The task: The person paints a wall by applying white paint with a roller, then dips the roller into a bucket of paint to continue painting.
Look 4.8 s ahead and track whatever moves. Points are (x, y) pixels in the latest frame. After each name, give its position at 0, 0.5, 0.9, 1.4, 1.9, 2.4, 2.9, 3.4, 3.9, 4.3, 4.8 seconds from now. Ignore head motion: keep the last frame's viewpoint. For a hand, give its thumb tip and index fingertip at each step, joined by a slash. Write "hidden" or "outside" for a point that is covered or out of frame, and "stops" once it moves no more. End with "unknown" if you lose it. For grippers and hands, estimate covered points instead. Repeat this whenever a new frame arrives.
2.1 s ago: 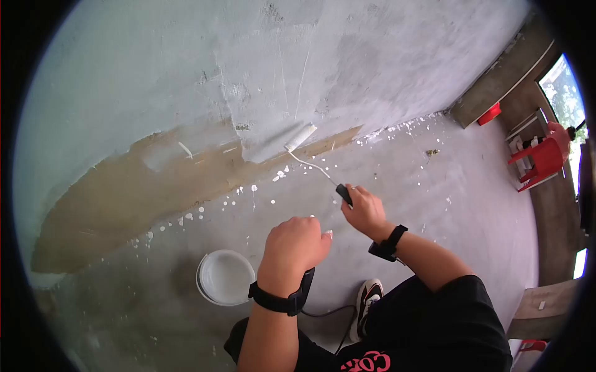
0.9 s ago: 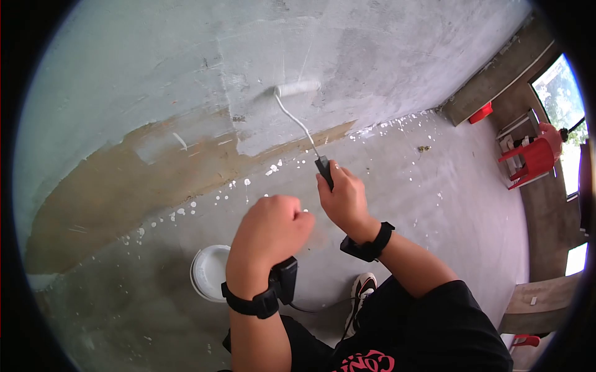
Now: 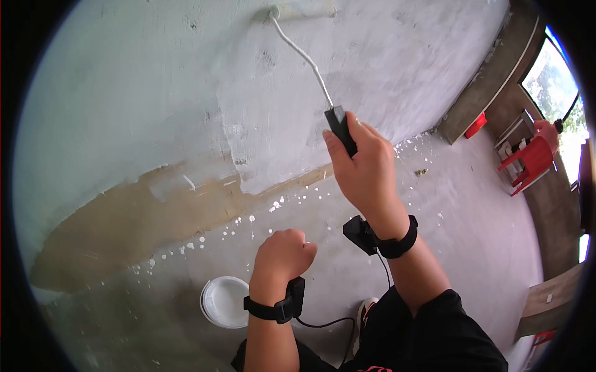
small paint roller with black handle: (315, 69) (308, 147) (310, 138) (275, 116) (344, 122) (354, 124) (235, 169) (271, 153) (290, 132) (197, 154) (218, 149)
left hand: (304, 247)/(296, 254) (309, 255)/(300, 259) (308, 256)/(297, 261) (317, 259)/(307, 264) (315, 262)/(308, 266) (313, 267)/(306, 269) (310, 270)/(302, 273) (313, 266)/(304, 271) (310, 262)/(304, 266) (319, 270)/(306, 278) (316, 267)/(306, 272)
right hand: (331, 136)/(342, 128) (330, 195)/(336, 180) (348, 180)/(351, 164) (323, 162)/(325, 139) (378, 157)/(380, 137) (388, 154)/(390, 136) (282, 186)/(281, 167) (317, 173)/(319, 156) (331, 160)/(333, 145) (250, 163)/(255, 148) (271, 163)/(273, 146)

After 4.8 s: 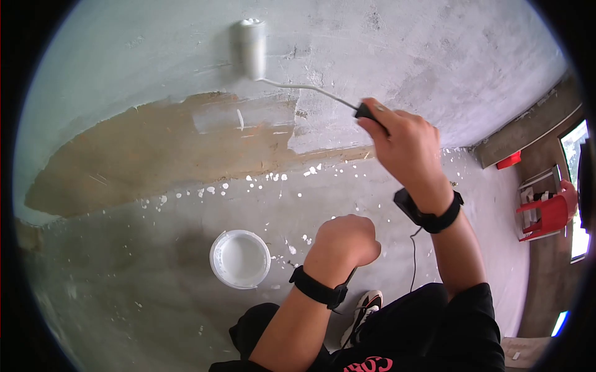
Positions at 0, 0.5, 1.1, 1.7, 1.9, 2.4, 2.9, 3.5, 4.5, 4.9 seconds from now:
small paint roller with black handle: (307, 87) (421, 107) (441, 126) (344, 153) (341, 159) (329, 153) (355, 119) (235, 122) (374, 154) (392, 169)
left hand: (367, 243)/(353, 246) (364, 248)/(352, 251) (366, 247)/(353, 250) (364, 250)/(356, 253) (363, 253)/(364, 252) (365, 254)/(365, 253) (363, 251)/(364, 250) (369, 259)/(371, 256) (364, 228)/(359, 228) (372, 237)/(364, 234)
right hand: (364, 120)/(369, 105) (449, 143)/(453, 134) (460, 158)/(464, 153) (382, 189)/(378, 203) (366, 205)/(367, 207) (357, 195)/(356, 192) (385, 159)/(383, 157) (283, 142)/(293, 139) (387, 185)/(375, 194) (396, 189)/(388, 200)

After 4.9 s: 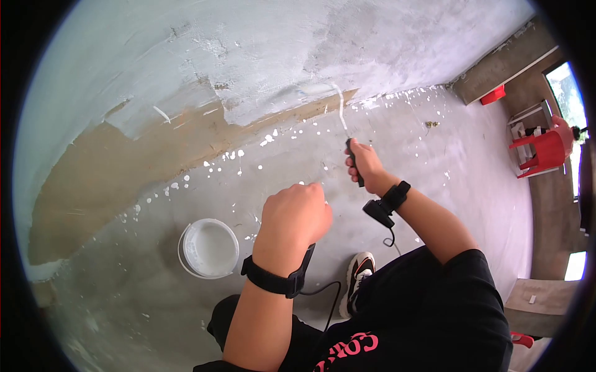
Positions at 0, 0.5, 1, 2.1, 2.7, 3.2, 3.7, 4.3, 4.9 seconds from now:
small paint roller with black handle: (342, 117) (352, 103) (364, 59) (370, 95) (402, 47) (389, 52) (344, 108) (272, 101) (376, 75)
left hand: (315, 206)/(309, 202) (314, 208)/(311, 202) (321, 201)/(314, 201) (314, 210)/(310, 210) (319, 202)/(317, 194) (311, 204)/(306, 204) (311, 208)/(306, 209) (309, 214)/(305, 214) (322, 212)/(316, 212)
right hand: (351, 139)/(344, 154) (364, 122)/(362, 138) (376, 85)/(368, 104) (382, 113)/(381, 130) (411, 70)/(402, 87) (397, 78)/(386, 94) (357, 125)/(357, 142) (315, 121)/(332, 123) (399, 99)/(407, 106)

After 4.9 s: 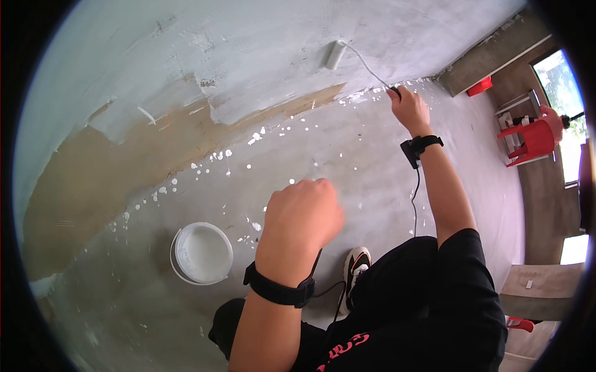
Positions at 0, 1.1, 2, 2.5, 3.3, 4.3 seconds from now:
small paint roller with black handle: (366, 67) (309, 103) (371, 106) (366, 100) (305, 126) (350, 110)
left hand: (320, 208)/(313, 208) (324, 217)/(323, 203) (264, 252)/(267, 228) (257, 262)/(260, 240) (250, 255)/(255, 231) (274, 252)/(279, 231)
right hand: (390, 91)/(398, 98) (332, 125)/(342, 127) (381, 126)/(386, 132) (368, 121)/(370, 128) (321, 148)/(327, 152) (354, 135)/(359, 139)

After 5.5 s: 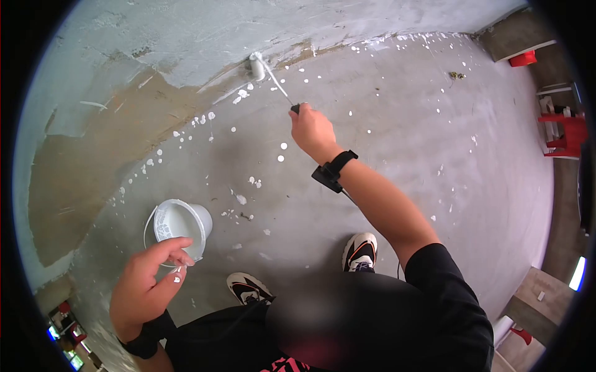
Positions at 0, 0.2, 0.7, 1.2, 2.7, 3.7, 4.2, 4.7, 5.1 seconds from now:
small paint roller with black handle: (275, 80) (291, 76) (329, 61) (328, 63) (330, 75) (297, 81) (296, 82) (293, 85) (273, 93)
left hand: (178, 273)/(187, 241) (178, 280)/(187, 249) (175, 279)/(185, 247) (176, 275)/(186, 242) (178, 274)/(187, 240) (177, 282)/(182, 251) (176, 278)/(185, 248) (192, 263)/(202, 231) (187, 270)/(195, 239)
right hand: (296, 112)/(306, 116) (306, 107)/(315, 111) (335, 90)/(343, 97) (334, 88)/(342, 97) (343, 87)/(342, 102) (311, 98)/(311, 115) (307, 96)/(308, 113) (305, 99)/(306, 115) (289, 106)/(291, 125)

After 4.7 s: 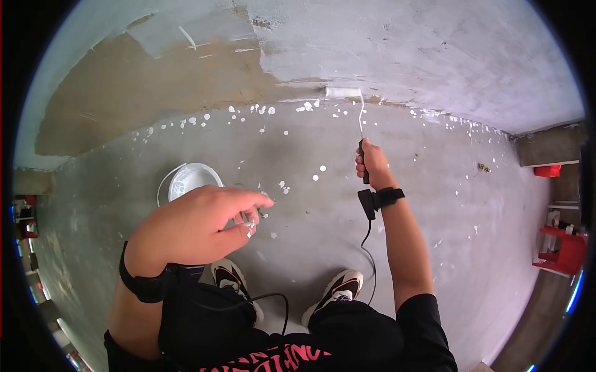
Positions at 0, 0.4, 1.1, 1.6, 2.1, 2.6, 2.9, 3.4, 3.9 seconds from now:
small paint roller with black handle: (360, 123) (345, 122) (337, 114) (332, 116) (331, 110) (325, 113) (326, 113) (290, 116) (287, 105)
left hand: (244, 230)/(266, 206) (233, 234)/(253, 211) (237, 229)/(258, 204) (298, 188)/(291, 169) (339, 120)/(341, 138) (334, 123)/(340, 137) (337, 125)/(342, 136) (301, 123)/(302, 138) (301, 118)/(302, 130)
right hand: (365, 139)/(359, 152) (352, 139)/(346, 155) (340, 135)/(332, 150) (336, 133)/(329, 149) (339, 128)/(326, 143) (332, 127)/(320, 138) (332, 127)/(321, 138) (293, 136)/(286, 142) (293, 125)/(284, 136)

